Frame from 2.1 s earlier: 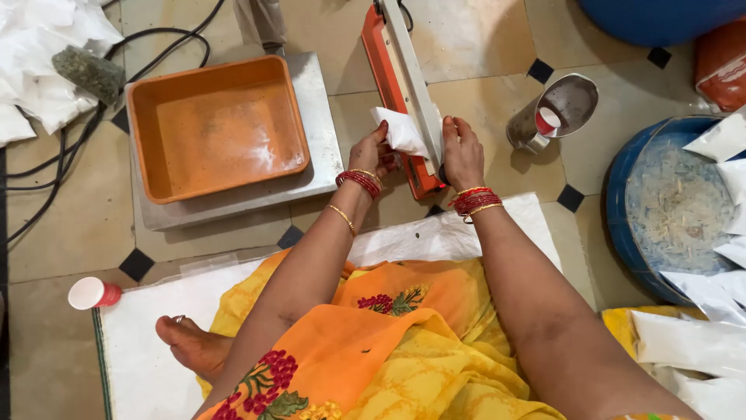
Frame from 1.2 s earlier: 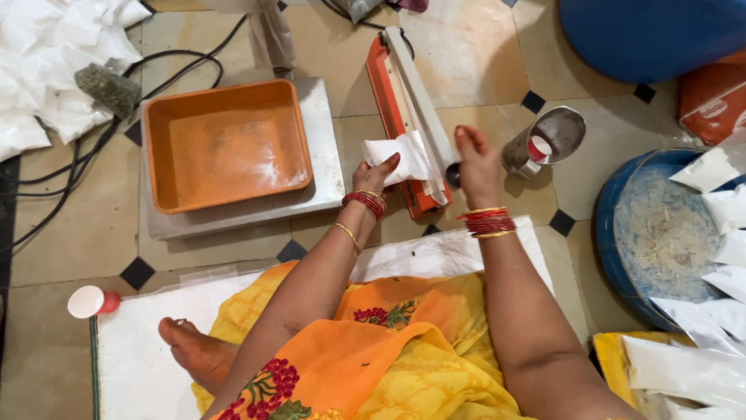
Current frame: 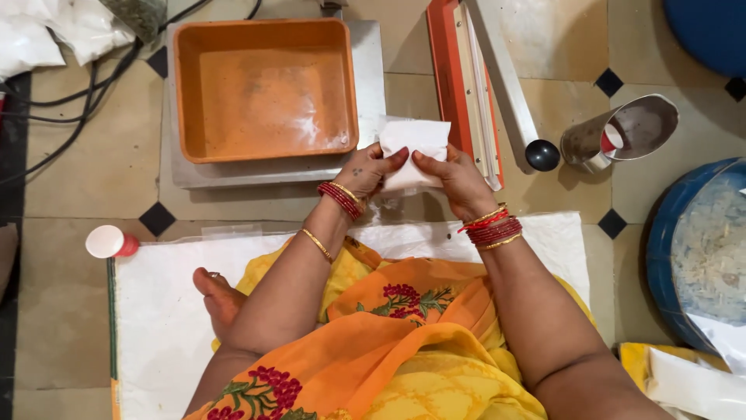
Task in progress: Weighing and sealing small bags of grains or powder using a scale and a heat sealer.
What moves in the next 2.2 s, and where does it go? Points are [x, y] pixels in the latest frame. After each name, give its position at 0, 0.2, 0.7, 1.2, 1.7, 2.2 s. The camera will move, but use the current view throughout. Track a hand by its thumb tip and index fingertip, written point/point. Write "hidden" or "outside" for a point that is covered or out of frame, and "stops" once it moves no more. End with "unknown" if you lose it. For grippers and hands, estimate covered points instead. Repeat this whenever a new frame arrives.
small white powder bag: [414, 153] [414, 160] [412, 158] [407, 154] [406, 137] [426, 162]
left hand: [405, 151]/[408, 151] [409, 149]/[408, 147] [409, 151]/[407, 144] [403, 137]/[406, 132] [406, 152]/[402, 150] [427, 180]/[417, 178]
right hand: [419, 155]/[416, 145] [416, 154]/[414, 153] [418, 150]/[417, 142] [414, 173]/[415, 148] [423, 155]/[417, 148] [437, 174]/[431, 167]

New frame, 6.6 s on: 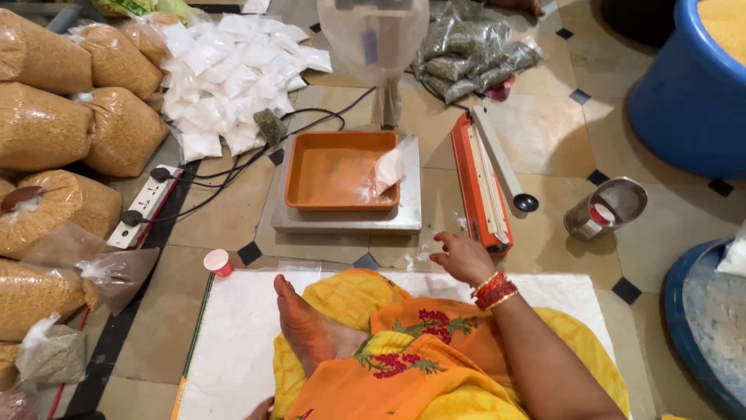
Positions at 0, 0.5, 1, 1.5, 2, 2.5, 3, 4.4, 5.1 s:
small white powder bag: [389, 169] [394, 164] [390, 156] [389, 146] [386, 156] [393, 156] [386, 177] stops
right hand: [431, 255]/[437, 236] [443, 243]/[450, 230] [441, 233]/[445, 222] [442, 234]/[447, 223] [441, 233]/[445, 223] [443, 232]/[447, 222] [627, 219]/[653, 227] [619, 227]/[620, 227] [610, 221]/[611, 215]

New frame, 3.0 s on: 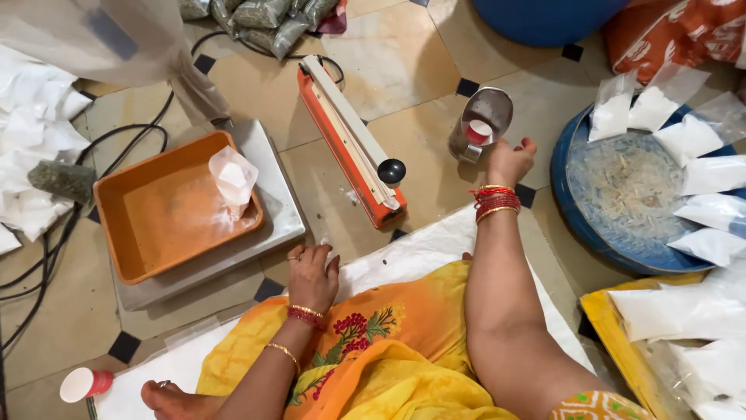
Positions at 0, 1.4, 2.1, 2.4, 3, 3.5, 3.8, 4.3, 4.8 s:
small red paper cup: [478, 132] hidden [480, 135] [485, 125] [311, 142] [233, 187] [232, 182] [247, 172] [268, 161]
left hand: [334, 260]/[328, 249] [334, 262]/[332, 256] [335, 263]/[332, 257] [334, 259]/[331, 254] [341, 256]/[338, 248] [345, 255]/[340, 245] [345, 254]/[341, 243] [347, 253]/[342, 244] [324, 254]/[334, 239]
right hand: [497, 134]/[521, 132] [495, 138]/[496, 137] [485, 137]/[485, 129] [490, 129]/[503, 125] [322, 151]/[327, 110] [257, 188]/[218, 175] [255, 186]/[217, 170] [261, 185]/[236, 155] [268, 172]/[271, 137]

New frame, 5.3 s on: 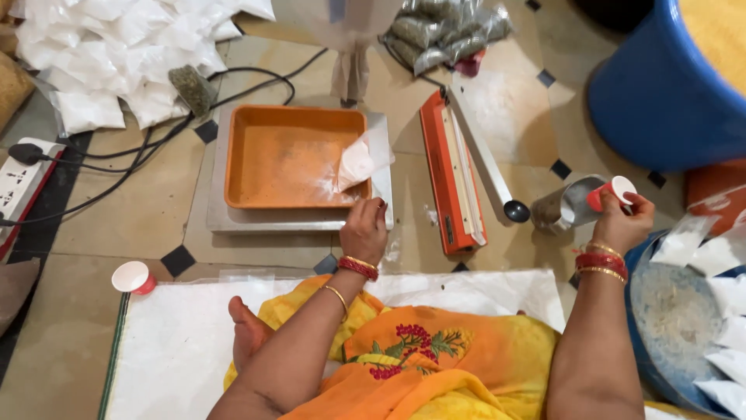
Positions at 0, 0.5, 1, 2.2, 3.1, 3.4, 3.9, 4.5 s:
small white powder bag: [359, 160] [366, 153] [391, 132] [441, 246] [448, 208] [447, 208] [456, 198] [456, 200]
small red paper cup: [613, 194] [585, 213] stops
left hand: [385, 209]/[381, 203] [386, 173]/[365, 161] [380, 133]/[375, 132] [431, 220]/[424, 216] [456, 201]/[442, 208] [456, 202]/[440, 208] [467, 198]/[453, 199] [467, 196]/[453, 197]
right hand: [604, 190]/[624, 190] [590, 210]/[608, 208] [640, 186]/[654, 178] [463, 237]/[472, 238] [539, 190]/[529, 184] [492, 208]/[506, 195] [504, 200]/[508, 199] [507, 201]/[505, 201]

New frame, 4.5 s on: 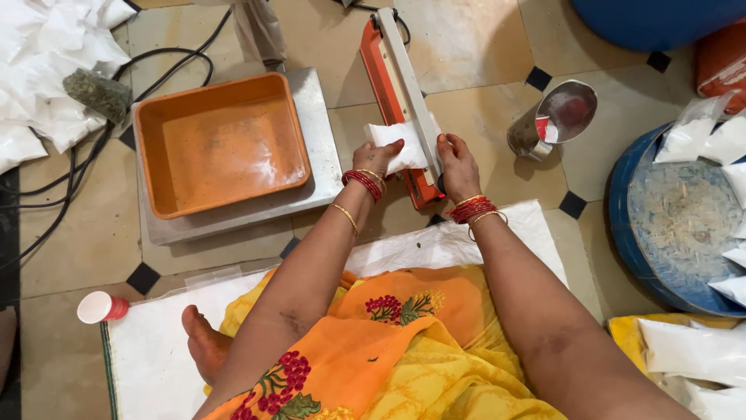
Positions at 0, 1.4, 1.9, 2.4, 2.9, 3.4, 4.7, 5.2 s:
small white powder bag: [399, 146] [379, 202] [369, 208] [363, 212] [358, 209] [350, 224] hidden hidden
left hand: [402, 141]/[391, 145] [364, 207]/[356, 198] [363, 212]/[362, 209] [355, 199]/[357, 197] [353, 197]/[355, 198] [350, 221]/[351, 216] unknown
right hand: [442, 137]/[448, 135] [381, 201]/[378, 195] [377, 188]/[370, 192] [364, 206]/[365, 204] [362, 207]/[362, 206] [370, 196]/[364, 207] [654, 161]/[661, 160] [636, 90]/[654, 84]

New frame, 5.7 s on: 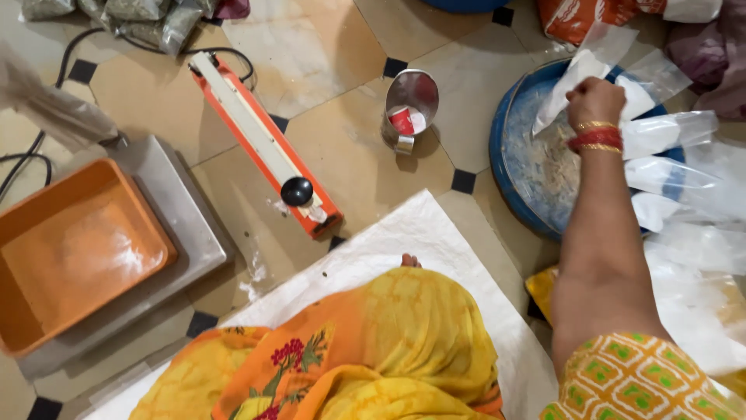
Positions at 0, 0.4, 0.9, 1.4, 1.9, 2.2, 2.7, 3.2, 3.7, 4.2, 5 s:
small white powder bag: [567, 89] [499, 215] [112, 239] [132, 211] stops
small red paper cup: [402, 120] [402, 120] [402, 120] [402, 120] [402, 120] [402, 120] [422, 113] [415, 108] [413, 110] [411, 112] [149, 199]
left hand: [231, 394]/[202, 379] [181, 378]/[159, 369] outside outside outside outside outside outside/[120, 416] outside outside outside
right hand: [569, 90]/[574, 90] [514, 199]/[525, 196] [101, 255]/[107, 248] [174, 289]/[167, 261] [251, 319]/[250, 295] [328, 220]/[331, 217] [428, 107]/[426, 92] [425, 108]/[421, 104] [422, 121]/[424, 109] [417, 116]/[418, 108] [148, 224]/[139, 168]

